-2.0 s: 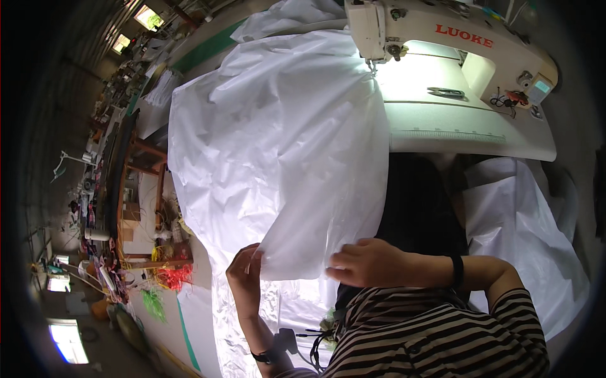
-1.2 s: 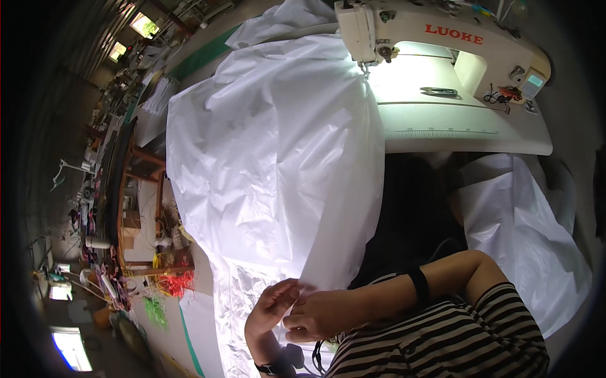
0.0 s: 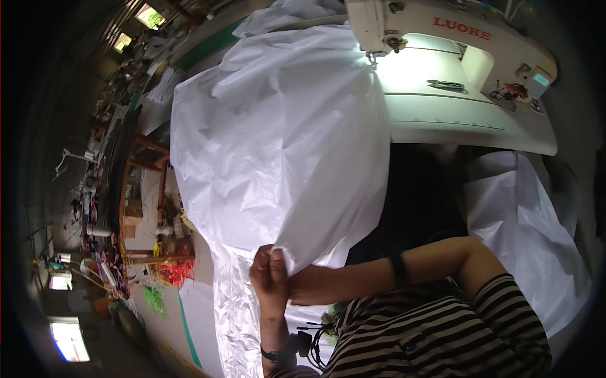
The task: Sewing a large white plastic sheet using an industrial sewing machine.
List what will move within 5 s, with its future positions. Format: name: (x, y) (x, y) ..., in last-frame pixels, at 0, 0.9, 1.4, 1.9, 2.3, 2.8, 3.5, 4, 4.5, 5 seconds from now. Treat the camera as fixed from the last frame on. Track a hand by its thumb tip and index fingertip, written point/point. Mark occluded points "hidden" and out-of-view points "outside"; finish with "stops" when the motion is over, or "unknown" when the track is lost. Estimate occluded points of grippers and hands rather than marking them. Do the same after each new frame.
large white plastic sheet with clear layer: (279, 156) (298, 152) (309, 156) (309, 162) (304, 158) (292, 135) (288, 124) (291, 123) (280, 119) (289, 125)
left hand: (271, 249)/(277, 250) (340, 279)/(339, 274) (376, 284)/(381, 279) (367, 283)/(370, 279) (373, 283)/(375, 275) (384, 282)/(383, 279) (382, 186)/(380, 188) (413, 218)/(419, 210) (358, 215)/(355, 203) (354, 192)/(354, 153)
right hand: (298, 298)/(296, 296) (386, 288)/(381, 281) (399, 295)/(397, 293) (391, 311)/(393, 307) (394, 298)/(391, 294) (383, 138)/(382, 129) (384, 134)/(382, 108) (382, 122)/(381, 104) (379, 114)/(377, 95) (381, 140)/(384, 121)

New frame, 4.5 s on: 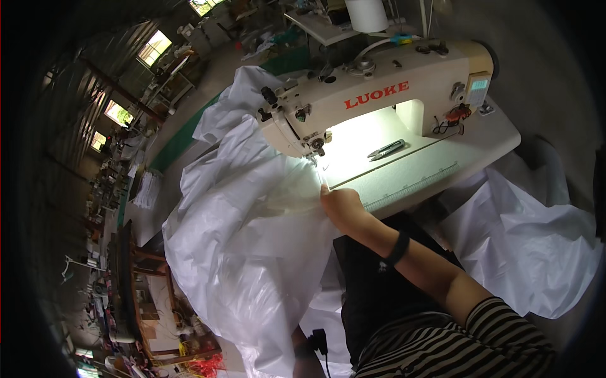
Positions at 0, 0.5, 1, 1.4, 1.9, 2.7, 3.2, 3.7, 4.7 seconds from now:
large white plastic sheet with clear layer: (251, 236) (257, 246) (264, 249) (266, 247) (265, 240) (265, 242) (262, 242) (259, 238) (258, 235)
left hand: (346, 293)/(341, 284) (325, 291)/(312, 266) (343, 242)/(336, 222) (314, 231)/(310, 225) (352, 236)/(342, 232) (351, 236)/(349, 235) (363, 233)/(360, 236) (307, 273)/(270, 275) (262, 212)/(242, 198)
right hand: (334, 202)/(326, 184) (340, 233)/(338, 212) (364, 254)/(362, 250) (349, 248)/(346, 246) (366, 259)/(367, 263) (365, 269)/(374, 268) (355, 215)/(356, 203) (364, 229)/(352, 210) (337, 195)/(332, 183)

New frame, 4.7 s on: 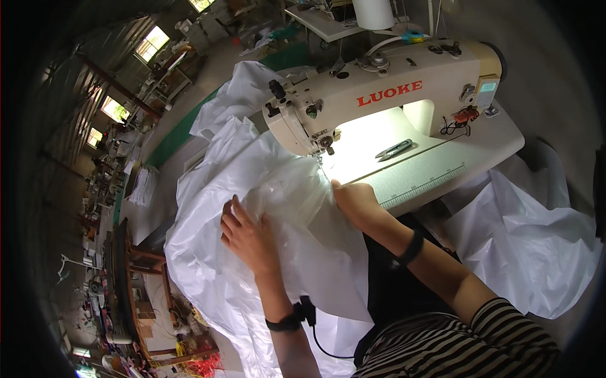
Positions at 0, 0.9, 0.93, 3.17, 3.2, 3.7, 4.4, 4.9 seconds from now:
large white plastic sheet with clear layer: (260, 236) (259, 236) (258, 236) (255, 247) (254, 245) (238, 191) (217, 229) (235, 241)
left hand: (265, 213)/(243, 197) (326, 203)/(334, 188) (326, 204)/(334, 189) (259, 272)/(255, 267) (255, 265)/(251, 261) (237, 165)/(242, 156) (175, 262)/(179, 248) (188, 297)/(191, 285)
right hand: (342, 194)/(337, 182) (337, 144)/(335, 149) (337, 144)/(336, 148) (347, 264)/(348, 262) (342, 265)/(344, 265) (282, 240)/(276, 230) (292, 266)/(286, 252) (358, 288)/(356, 289)

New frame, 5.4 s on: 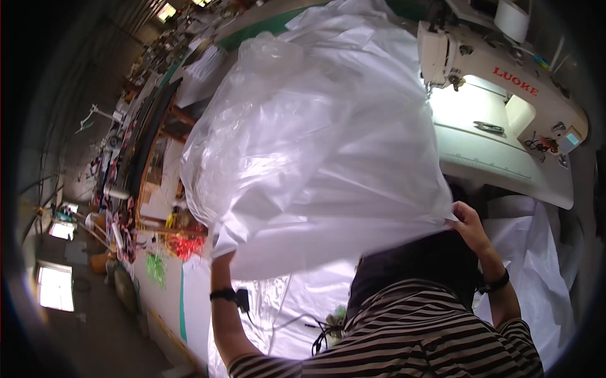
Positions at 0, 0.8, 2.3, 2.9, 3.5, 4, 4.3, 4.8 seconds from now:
large white plastic sheet with clear layer: (317, 156) (326, 151) (331, 126) (315, 75) (329, 133) (345, 126) (346, 129) (351, 116)
left hand: (237, 226)/(235, 218) (221, 233)/(221, 232) (304, 149)/(293, 141) (300, 84)/(292, 79) (340, 221)/(345, 207) (401, 247)/(401, 242) (414, 272)/(413, 268) (362, 158)/(358, 135)
right hand: (447, 219)/(445, 209) (513, 181)/(510, 175) (423, 228)/(420, 222) (384, 184)/(384, 178) (413, 238)/(406, 231) (430, 237)/(424, 232) (426, 218)/(435, 198) (419, 211)/(426, 179)

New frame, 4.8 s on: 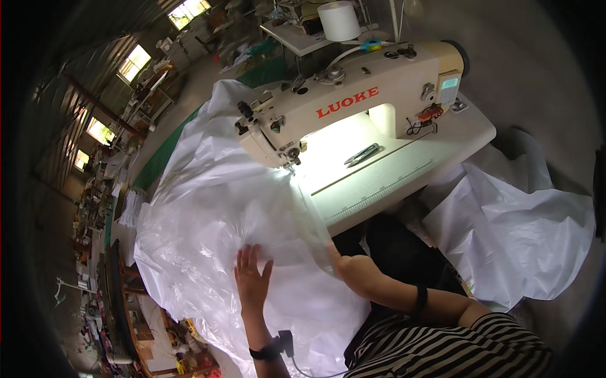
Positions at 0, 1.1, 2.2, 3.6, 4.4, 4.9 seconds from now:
large white plastic sheet with clear layer: (241, 236) (243, 246) (243, 248) (241, 242) (227, 230) (230, 234)
left hand: (273, 262)/(258, 246) (224, 290)/(209, 276) (288, 290)/(269, 282) (241, 352)/(236, 337) (261, 320)/(260, 310) (225, 333)/(227, 319)
right hand: (347, 270)/(334, 243) (374, 298)/(365, 288) (382, 280)/(379, 273) (348, 278)/(337, 253) (327, 226)/(329, 212) (344, 228)/(336, 209)

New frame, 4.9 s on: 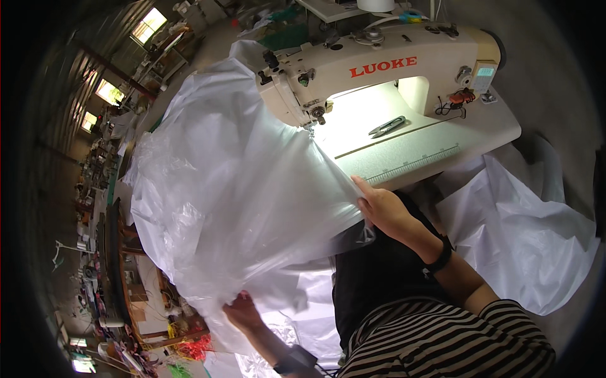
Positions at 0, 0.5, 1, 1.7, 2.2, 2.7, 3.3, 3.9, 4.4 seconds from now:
large white plastic sheet with clear layer: (237, 194) (229, 189) (216, 178) (210, 170) (211, 176) stops
left hand: (220, 301)/(223, 285) (177, 252)/(162, 259) (227, 216)/(210, 209) (246, 184)/(249, 171) (314, 167)/(317, 154) (314, 157)/(307, 147) (310, 165)/(309, 152) (317, 155)/(313, 152) (315, 148)/(310, 150)
right hand: (360, 200)/(354, 178) (349, 210)/(337, 188) (333, 180)/(328, 169) (331, 166)/(334, 161) (336, 160)/(331, 157) (331, 161)/(329, 155) (331, 158)/(331, 156) (326, 153)/(327, 149) (323, 146)/(328, 144)

